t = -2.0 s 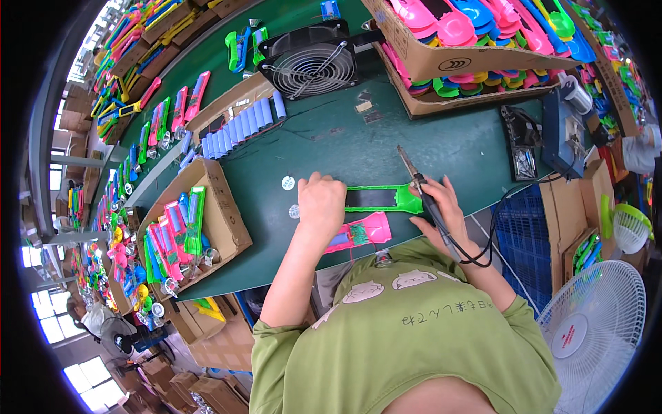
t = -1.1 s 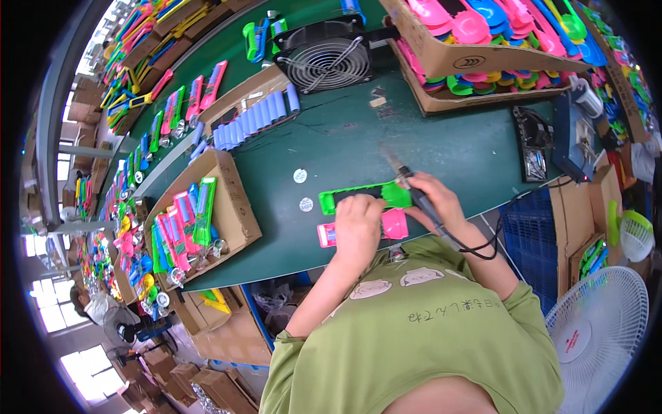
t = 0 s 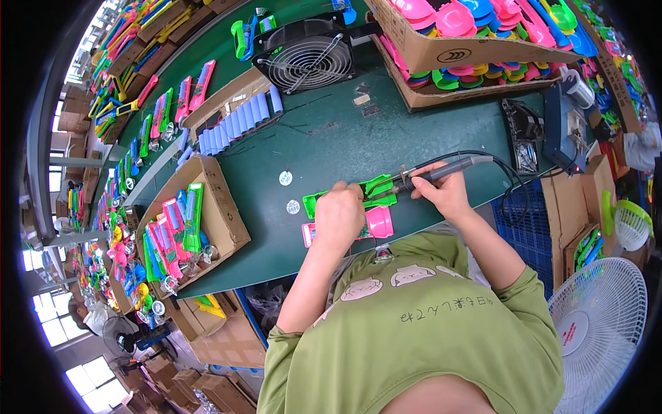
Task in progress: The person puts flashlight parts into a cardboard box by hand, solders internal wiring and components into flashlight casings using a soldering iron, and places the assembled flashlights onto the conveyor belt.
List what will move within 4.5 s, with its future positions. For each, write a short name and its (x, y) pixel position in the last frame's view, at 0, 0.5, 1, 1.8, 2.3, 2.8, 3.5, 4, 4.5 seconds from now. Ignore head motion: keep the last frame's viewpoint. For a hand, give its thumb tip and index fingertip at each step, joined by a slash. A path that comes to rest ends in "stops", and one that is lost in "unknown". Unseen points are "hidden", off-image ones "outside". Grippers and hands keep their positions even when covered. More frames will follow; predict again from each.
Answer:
soldering iron: (430, 175) (434, 212) (398, 207) (445, 226) (438, 217) (445, 214) (448, 218) (443, 224) (442, 221)
green flashlight cover: (352, 196) (349, 198) (353, 186) (351, 175) stops
pink flashlight body with battery: (352, 227) (352, 227) (360, 217) (358, 203) stops
left hand: (356, 198)/(357, 197) (355, 199)/(356, 197) (349, 207)/(350, 201) (367, 216)/(363, 213) (361, 217)/(358, 215) (361, 215)/(356, 214) (320, 249)/(333, 240) (359, 219)/(361, 214) (362, 217)/(364, 214)
right hand: (414, 181)/(414, 176) (411, 221)/(419, 194) (387, 229)/(389, 190) (426, 231)/(432, 220) (424, 218)/(428, 205) (432, 217)/(435, 204) (430, 220)/(436, 206) (429, 223)/(434, 214) (428, 221)/(433, 211)

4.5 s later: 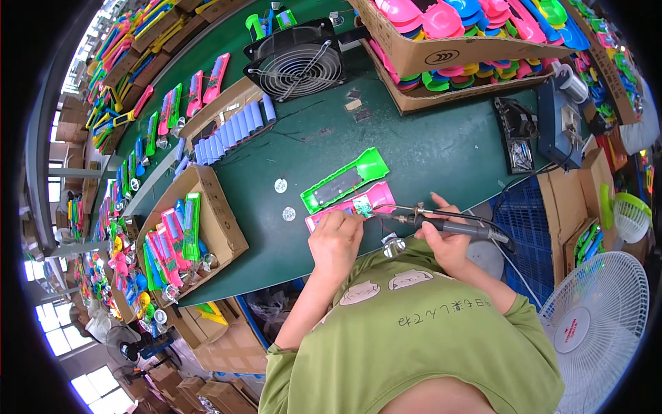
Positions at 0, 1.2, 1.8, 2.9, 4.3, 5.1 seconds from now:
soldering iron: (437, 224) (433, 225) (466, 210) (484, 190) (580, 39) (529, 152)
green flashlight cover: (344, 180) (344, 180) (350, 177) (188, 53) (204, 59) (204, 59)
pink flashlight body with battery: (352, 209) (352, 209) (355, 208) (202, 52) (215, 58) (215, 58)
pink flashlight body with battery: (194, 93) (194, 93) (194, 93) (194, 93) (200, 147) (349, 228)
pink flashlight body with battery: (216, 79) (216, 79) (216, 79) (216, 79) (225, 96) (294, 162)
green flashlight cover: (546, 7) (546, 7) (546, 7) (546, 7) outside (453, 115)
left hand: (357, 222)/(358, 219) (359, 222)/(358, 221) (330, 199)/(324, 189) (194, 70)/(174, 78) (181, 150)/(165, 148) (332, 238)/(317, 229)
right hand: (423, 224)/(427, 213) (418, 228)/(420, 218) (453, 208)/(458, 195) (474, 182)/(479, 171) (562, 19)/(583, 11) (511, 134)/(514, 134)

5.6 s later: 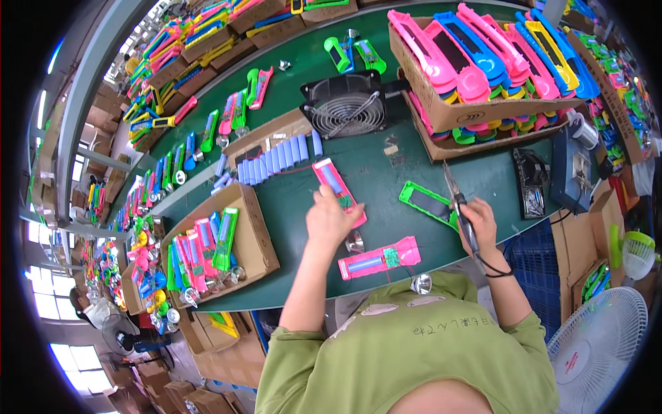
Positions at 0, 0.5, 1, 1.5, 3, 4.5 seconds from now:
soldering iron: (464, 219) (457, 227) (455, 223) (459, 228) (431, 229) (447, 235)
pink flashlight body with battery: (338, 191) (264, 126) (328, 68) stops
green flashlight cover: (434, 205) (430, 211) (430, 212) (430, 206) (383, 243) (396, 239)
left hand: (358, 207)/(327, 195) (237, 165)/(232, 161) (285, 84)/(280, 92) (419, 253)/(425, 241) (363, 245)/(363, 243) (398, 269)/(406, 255)
right hand: (460, 219)/(463, 208) (453, 230)/(454, 212) (454, 232)/(453, 213) (456, 228)/(455, 214) (414, 234)/(415, 231) (434, 248)/(442, 220)

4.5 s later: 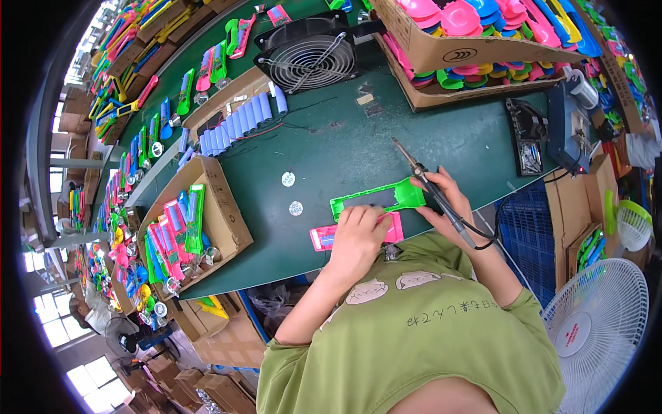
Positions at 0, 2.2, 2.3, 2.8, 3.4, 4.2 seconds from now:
soldering iron: (434, 194) (403, 212) (407, 200) (432, 221) (444, 226) (455, 220)
pink flashlight body with battery: (357, 234) (367, 224) (370, 213) (362, 210) stops
green flashlight cover: (376, 200) (363, 195) (361, 186) (360, 181) stops
left hand: (382, 234)/(389, 218) (361, 215)/(364, 205) (361, 232)/(367, 221) (375, 221)/(376, 217) (367, 222)/(364, 219) (364, 220)/(362, 218)
right hand: (421, 208)/(428, 176) (394, 237)/(398, 194) (398, 225)/(399, 179) (416, 225)/(423, 206) (428, 227)/(433, 215) (439, 223)/(444, 209)

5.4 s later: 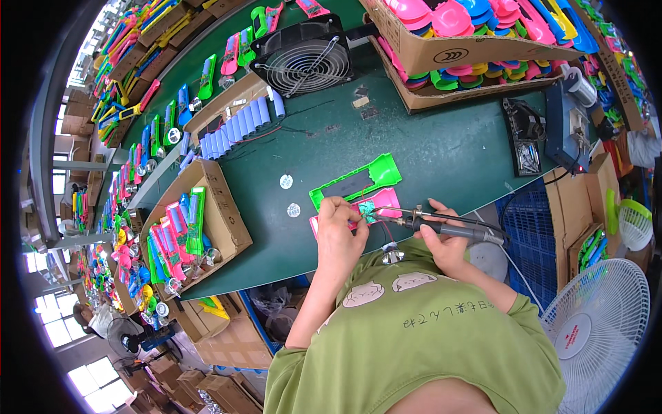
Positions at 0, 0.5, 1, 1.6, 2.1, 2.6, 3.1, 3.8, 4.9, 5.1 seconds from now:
soldering iron: (437, 226) (448, 224) (449, 225) (447, 218) (448, 211) (440, 208) (444, 207) (478, 206) (499, 185) (492, 189)
pink flashlight body with battery: (357, 212) (357, 213) (356, 213) (356, 215) (358, 212) (357, 212) (357, 212) (355, 211) (213, 20) (217, 24)
green flashlight cover: (355, 183) (355, 183) (355, 183) (355, 183) (355, 183) (355, 183) (355, 183) (351, 181) (193, 23) (204, 27)
left hand: (359, 221)/(356, 219) (360, 221)/(356, 219) (359, 221)/(355, 216) (321, 241)/(320, 229) (361, 227)/(365, 222) (358, 229)/(362, 221) (359, 229)/(363, 222) (311, 190)/(309, 178) (207, 58)/(185, 64) (220, 41)/(204, 50)
right hand: (420, 230)/(423, 218) (433, 226)/(435, 213) (432, 227)/(438, 212) (433, 220)/(436, 208) (433, 215)/(436, 206) (423, 215)/(426, 202) (428, 213)/(430, 205) (463, 201)/(470, 192) (489, 172)/(497, 162) (485, 181)/(491, 170)

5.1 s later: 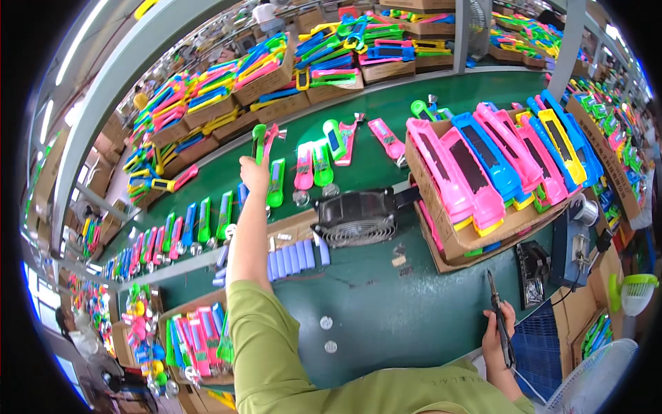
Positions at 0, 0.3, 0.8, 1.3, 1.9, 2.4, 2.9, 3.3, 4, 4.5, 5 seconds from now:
soldering iron: (501, 321) (501, 323) (499, 323) (552, 285) (585, 158) (580, 144) (604, 142) (620, 183) (433, 334) (432, 343) (445, 342)
pink flashlight body with battery: (269, 143) (305, 133) (311, 149) stops
green flashlight cover: (258, 145) (295, 132) (302, 148) stops
pink flashlight body with battery: (304, 166) (304, 166) (317, 166) (248, 251) (375, 362) (375, 362) (375, 362) (375, 362) (369, 361) (376, 372) (376, 372)
yellow flashlight cover: (561, 143) (561, 143) (561, 143) (561, 143) (561, 143) (556, 134) (582, 131) (593, 169) (402, 321) (398, 333) (394, 343)
blue flashlight cover: hidden hidden (557, 150) (557, 150) (557, 150) (557, 150) (557, 150) (561, 147) (410, 304) stops
blue flashlight cover: hidden hidden hidden hidden hidden hidden (551, 141) (540, 132) (395, 270) stops
left hand: (267, 156)/(250, 160) (306, 147)/(288, 146) (319, 154)/(304, 145) (226, 213)/(215, 201) (336, 361)/(312, 357) (365, 356)/(350, 345) (366, 355)/(352, 344) (369, 357)/(357, 345) (390, 363)/(392, 360) (369, 373)/(366, 368) (362, 350)/(363, 349)
right hand: (495, 315)/(501, 305) (495, 319)/(502, 310) (492, 315)/(500, 308) (545, 271)/(555, 263) (562, 144)/(592, 127) (564, 146)/(577, 120) (594, 138)/(601, 121) (588, 176)/(606, 138) (431, 336)/(425, 332) (432, 345)/(425, 337) (427, 348)/(429, 337)

